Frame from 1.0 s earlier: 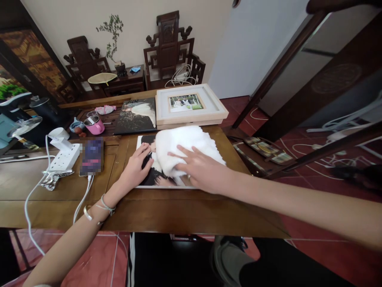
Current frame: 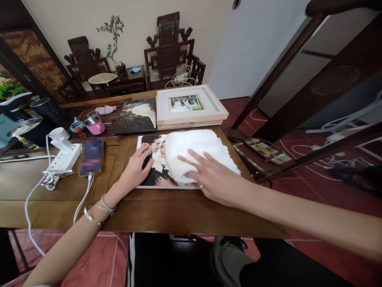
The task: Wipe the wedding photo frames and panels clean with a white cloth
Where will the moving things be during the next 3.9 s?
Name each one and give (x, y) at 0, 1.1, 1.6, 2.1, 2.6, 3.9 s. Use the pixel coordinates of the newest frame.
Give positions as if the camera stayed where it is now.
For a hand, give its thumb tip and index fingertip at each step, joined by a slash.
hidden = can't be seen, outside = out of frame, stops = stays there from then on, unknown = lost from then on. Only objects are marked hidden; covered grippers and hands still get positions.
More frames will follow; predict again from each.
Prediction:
white fluffy cloth: (198, 155) (196, 151) (198, 157) (201, 139) (209, 160) (210, 181)
right hand: (204, 181)/(185, 177) (204, 175)/(186, 173) (205, 183)/(184, 180) (208, 157)/(188, 154) (215, 185)/(193, 180) (208, 209)/(186, 198)

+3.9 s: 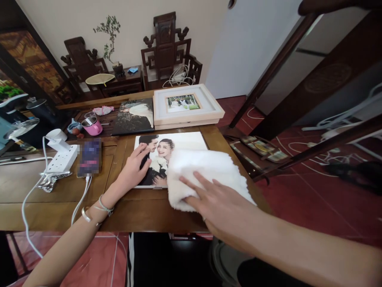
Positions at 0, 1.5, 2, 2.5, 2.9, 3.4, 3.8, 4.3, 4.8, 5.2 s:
white fluffy cloth: (206, 179) (196, 158) (201, 151) (187, 153) (183, 157) (178, 138) (178, 165) (186, 139) (170, 175) (179, 141)
left hand: (151, 160)/(152, 150) (150, 160)/(153, 150) (150, 160)/(152, 150) (150, 160)/(152, 150) (148, 159)/(150, 148) (147, 159)/(150, 148) (146, 159)/(150, 148) (146, 159)/(150, 149) (139, 149)/(144, 142) (151, 160)/(153, 150)
right hand: (204, 207)/(183, 197) (205, 184)/(184, 180) (206, 176)/(187, 171) (195, 176)/(175, 173) (184, 183)/(167, 176) (178, 159)/(164, 154) (184, 193)/(164, 188) (188, 160)/(172, 156) (178, 203)/(156, 201) (181, 159)/(165, 156)

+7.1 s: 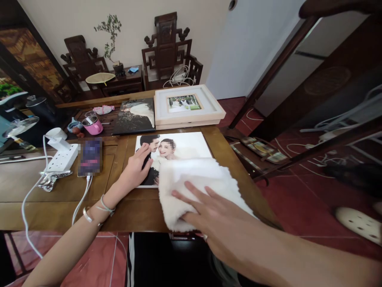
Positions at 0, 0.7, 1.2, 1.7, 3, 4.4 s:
white fluffy cloth: (200, 191) (170, 180) (175, 156) (180, 108) (202, 140) (197, 152)
white wedding photo panel with yellow stand: (178, 160) (175, 160) (177, 161) (165, 131) (169, 169) (169, 168)
left hand: (152, 159)/(153, 149) (130, 144)/(131, 138) (115, 138)/(128, 137) (138, 144)/(145, 145) (132, 147)/(134, 147) (145, 156)/(137, 148)
right hand: (205, 221)/(179, 213) (186, 206)/(162, 206) (170, 192)/(153, 179) (183, 145)/(171, 136) (213, 154)/(190, 160) (199, 171)/(183, 173)

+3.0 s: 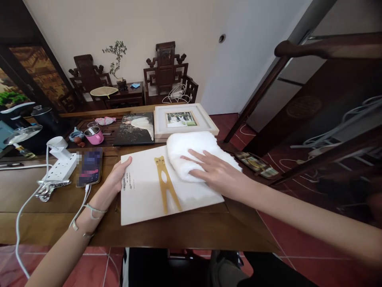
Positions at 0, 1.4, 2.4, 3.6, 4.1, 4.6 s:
white fluffy cloth: (198, 156) (195, 167) (197, 166) (197, 162) (190, 170) (185, 193)
left hand: (134, 159)/(136, 159) (145, 168)/(138, 160) (148, 170)/(147, 158) stops
right hand: (209, 170)/(188, 174) (197, 185)/(181, 186) (208, 185)/(182, 184) (195, 182)/(179, 176) (193, 192)/(169, 183) (186, 230)/(164, 216)

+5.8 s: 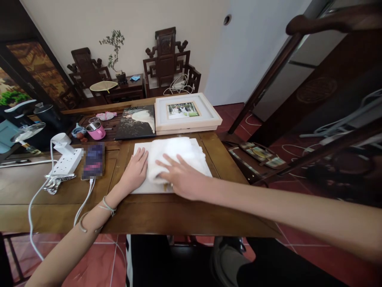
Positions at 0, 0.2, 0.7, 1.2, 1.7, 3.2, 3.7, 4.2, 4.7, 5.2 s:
white fluffy cloth: (177, 159) (174, 144) (177, 177) (168, 149) (175, 160) (199, 156) (202, 156) (197, 154) (204, 173) (188, 148)
left hand: (147, 162)/(149, 153) (148, 162)/(150, 153) (145, 162)/(147, 152) (140, 153)/(142, 145) (146, 158)/(149, 150) (149, 163)/(151, 153) stops
right hand: (176, 182)/(158, 176) (169, 161)/(155, 156) (174, 204)/(155, 197) (160, 171)/(147, 163) (171, 179)/(158, 178) (204, 175)/(185, 172) (211, 178)/(192, 177) (206, 174)/(188, 174) (198, 198)/(179, 192) (185, 165)/(170, 160)

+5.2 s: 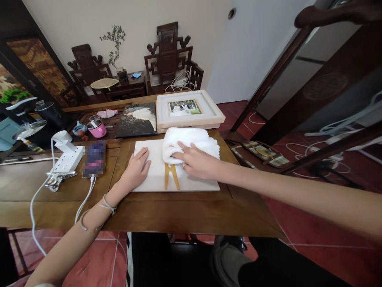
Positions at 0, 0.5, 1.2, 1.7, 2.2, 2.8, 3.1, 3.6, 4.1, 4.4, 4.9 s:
white fluffy cloth: (189, 146) (190, 182) (185, 173) (176, 146) (181, 186) (176, 156) (180, 183) (172, 143) (172, 176) (173, 146) (152, 141)
left hand: (149, 162)/(152, 152) (149, 161)/(152, 152) (149, 161)/(151, 152) (149, 161)/(151, 152) (146, 161)/(151, 152) (145, 161)/(151, 151) (145, 164)/(151, 152) (143, 155)/(147, 148) (138, 149)/(144, 146) (146, 157)/(150, 149) (149, 163)/(153, 156)
right hand: (185, 164)/(170, 159) (190, 212)/(168, 203) (181, 205)/(163, 194) (175, 165)/(158, 158) (175, 227)/(156, 206) (172, 180)/(158, 174) (177, 215)/(159, 206) (166, 164)/(153, 156) (173, 202)/(158, 201) (168, 163)/(156, 163) (144, 149)/(138, 153)

